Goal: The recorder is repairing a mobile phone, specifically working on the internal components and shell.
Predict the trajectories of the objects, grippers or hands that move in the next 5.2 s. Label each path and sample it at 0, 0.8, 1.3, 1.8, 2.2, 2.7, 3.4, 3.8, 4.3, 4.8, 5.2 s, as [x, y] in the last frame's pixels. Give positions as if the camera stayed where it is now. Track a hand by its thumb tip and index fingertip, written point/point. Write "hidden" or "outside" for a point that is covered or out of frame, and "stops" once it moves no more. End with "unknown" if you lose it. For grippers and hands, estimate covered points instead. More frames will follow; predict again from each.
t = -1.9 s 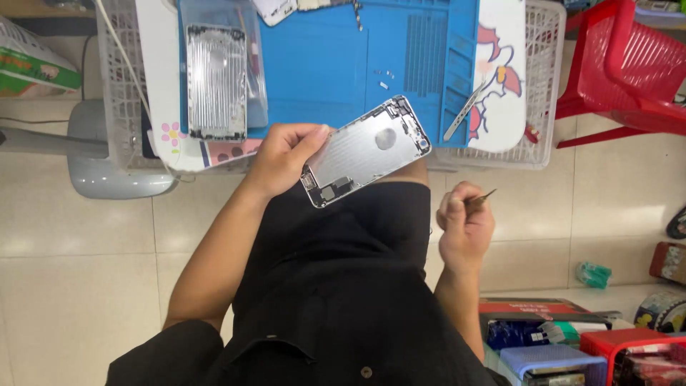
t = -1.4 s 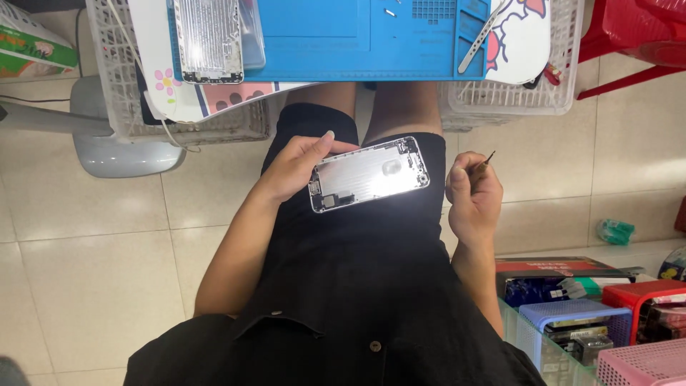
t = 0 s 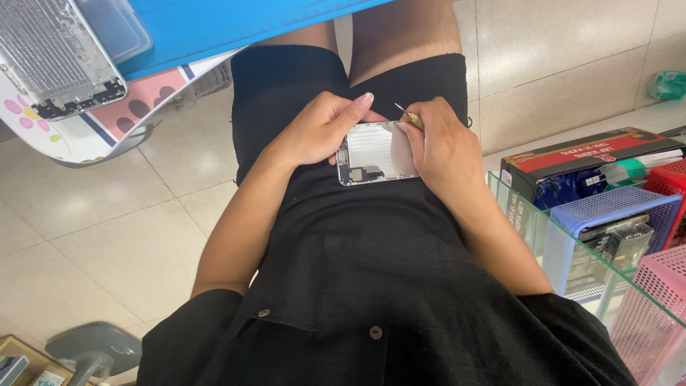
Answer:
silver phone back housing with components: [386, 151] [387, 152] [390, 154] [399, 131] [403, 143] [391, 138] [397, 133] [394, 130] [381, 127] [351, 123] [338, 83]
gold precision screwdriver: [414, 118] [413, 119] [463, 114] [505, 77] [481, 47] [453, 40] [457, 34] [452, 30] [430, 19] [385, 15] outside
left hand: [369, 99]/[384, 125] [369, 101]/[385, 125] [355, 95]/[381, 126] [320, 86]/[366, 105] [352, 126]/[367, 111] [342, 112]/[365, 106] [348, 107]/[367, 103] [348, 107]/[366, 101] [340, 108]/[362, 103] [324, 108]/[345, 101] [280, 63]/[304, 57]
right hand: [403, 123]/[411, 116] [400, 122]/[409, 115] [442, 107]/[446, 108] [472, 166]/[467, 81] [493, 172]/[442, 72] [458, 165]/[420, 66] [447, 147]/[420, 61] [437, 142]/[415, 59] [417, 122]/[402, 51] [353, 115]/[370, 44] outside

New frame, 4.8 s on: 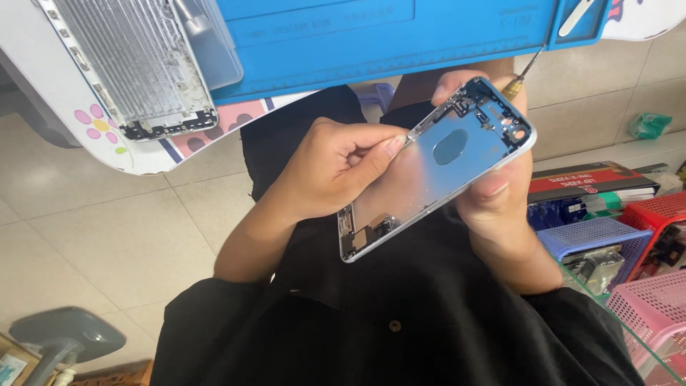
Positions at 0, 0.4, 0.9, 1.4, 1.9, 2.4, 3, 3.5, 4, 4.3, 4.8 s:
silver phone back housing with components: [434, 169] [417, 123] [395, 50] [392, 44] [407, 48] [404, 49] [408, 49] [409, 48] [412, 42] [413, 39] [413, 36]
gold precision screwdriver: [513, 88] [531, 36] [486, 16] [480, 2] [539, 19] [557, 37] [530, 43] [591, 21] [575, 18] outside outside
left hand: [397, 144]/[414, 137] [366, 97]/[386, 91] [345, 28]/[365, 13] [342, 19]/[365, 4] [369, 16]/[383, 11] [367, 19]/[380, 11] [370, 17]/[384, 12] [369, 18]/[386, 8] [368, 17]/[384, 4] [369, 13]/[386, 0] [369, 11]/outside
right hand: [489, 192]/[464, 95] [553, 44]/outside [446, 14]/[464, 7] [455, 11]/outside outside [521, 17]/outside [489, 25]/[491, 7] [606, 33]/outside [528, 1]/outside outside outside

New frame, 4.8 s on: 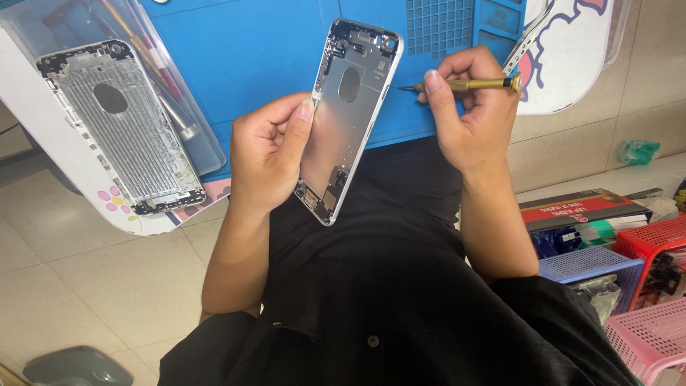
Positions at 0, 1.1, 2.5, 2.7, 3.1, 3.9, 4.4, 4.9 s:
silver phone back housing with components: [346, 121] [350, 122] [353, 125] [353, 126] [363, 139] [360, 142] [361, 139] [362, 135]
gold precision screwdriver: [467, 85] [467, 83] [471, 89] [527, 107] [444, 185] [381, 166] [377, 163] [379, 160]
left hand: [307, 108]/[322, 94] [308, 110]/[322, 94] [309, 113]/[325, 101] [308, 114]/[325, 104] [317, 126]/[333, 114] stops
right hand: [431, 73]/[440, 81] [427, 74]/[434, 82] [435, 79]/[441, 85] [505, 94]/[501, 95] [423, 171]/[445, 152] [356, 149]/[353, 143] [352, 151]/[347, 142] [354, 148]/[349, 137]

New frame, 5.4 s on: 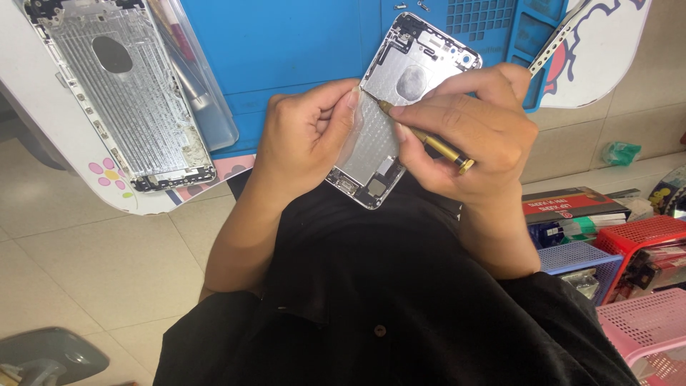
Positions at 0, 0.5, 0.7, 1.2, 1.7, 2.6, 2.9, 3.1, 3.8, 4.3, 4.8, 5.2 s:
silver phone back housing with components: [398, 109] [395, 100] [393, 102] [386, 104] [386, 106] [384, 107] [383, 106] [382, 106] [378, 89] [344, 60] [328, 43] [320, 35]
gold precision screwdriver: [424, 135] [413, 119] [408, 117] [391, 114] [387, 123] [389, 115] [393, 116] [393, 118] [583, 80] [522, 74] [482, 56] [500, 53]
left hand: [356, 97]/[368, 81] [349, 88]/[362, 76] [344, 89]/[357, 76] [337, 89]/[355, 82] [334, 89]/[357, 78] [333, 92]/[356, 85] [331, 91]/[356, 78] [332, 91]/[354, 80] [312, 84]/[339, 74] [284, 72]/[309, 61] [273, 65]/[297, 43] [285, 68]/[291, 38]
right hand: [395, 122]/[398, 110] [394, 125]/[412, 115] [396, 124]/[411, 100] [381, 117]/[395, 87] [384, 129]/[394, 94] [378, 115]/[392, 104] [381, 114]/[393, 108] [379, 115]/[391, 109] [580, 121]/[607, 65] [549, 87]/[535, 73] [471, 57]/[482, 48] [494, 57]/[496, 37]

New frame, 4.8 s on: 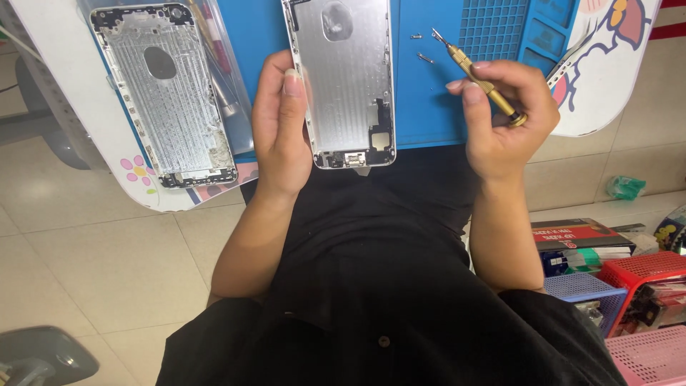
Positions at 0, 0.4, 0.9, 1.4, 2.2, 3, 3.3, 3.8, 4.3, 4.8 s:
silver phone back housing with components: [343, 62] [336, 56] [335, 56] [339, 53] [351, 47] stops
gold precision screwdriver: [482, 83] [497, 81] [508, 80] [507, 79] [509, 85] [512, 83] [504, 80] [499, 74] [500, 73] [507, 67]
left hand: [292, 79]/[315, 61] [304, 82]/[311, 56] [313, 82]/[300, 44] [312, 79]/[290, 27] [322, 73]/[313, 26] [343, 77]/[340, 45] [342, 82]/[337, 51] [343, 89]/[341, 58] [351, 93]/[349, 65] [355, 86]/[354, 61]
right hand: [472, 82]/[482, 75] [492, 84]/[495, 66] [507, 86]/[507, 70] [509, 83]/[508, 67] [515, 87]/[501, 80] [520, 80]/[500, 81] [522, 72]/[495, 79] [518, 62]/[494, 75] [521, 60]/[492, 71] [521, 56]/[491, 66]

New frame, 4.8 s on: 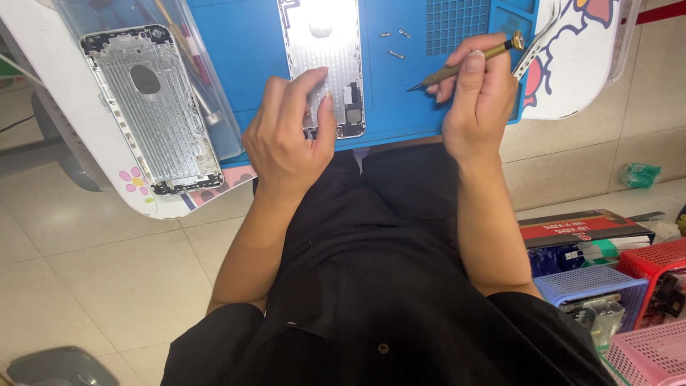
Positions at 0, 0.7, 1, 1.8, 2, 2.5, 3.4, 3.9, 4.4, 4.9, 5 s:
gold precision screwdriver: [466, 65] [465, 64] [462, 64] [463, 65] [463, 65] [462, 69] [410, 78] [402, 84] [404, 91] [400, 100] [399, 100]
left hand: [326, 96]/[321, 73] [326, 94]/[322, 71] [326, 94]/[321, 69] [328, 94]/[322, 72] [327, 96]/[321, 74] [321, 99]/[320, 77] [349, 134]/[333, 106] [348, 138]/[337, 123] [347, 137]/[333, 127] [342, 137]/[324, 129] [341, 138]/[323, 130]
right hand: [476, 54]/[453, 66] [467, 55]/[448, 65] [466, 55]/[449, 66] [466, 58]/[451, 67] [467, 58]/[451, 66] [471, 63]/[453, 68] [406, 79]/[402, 82] [394, 92]/[393, 93] [395, 102]/[394, 91] [388, 108]/[390, 96] [389, 109]/[391, 97]

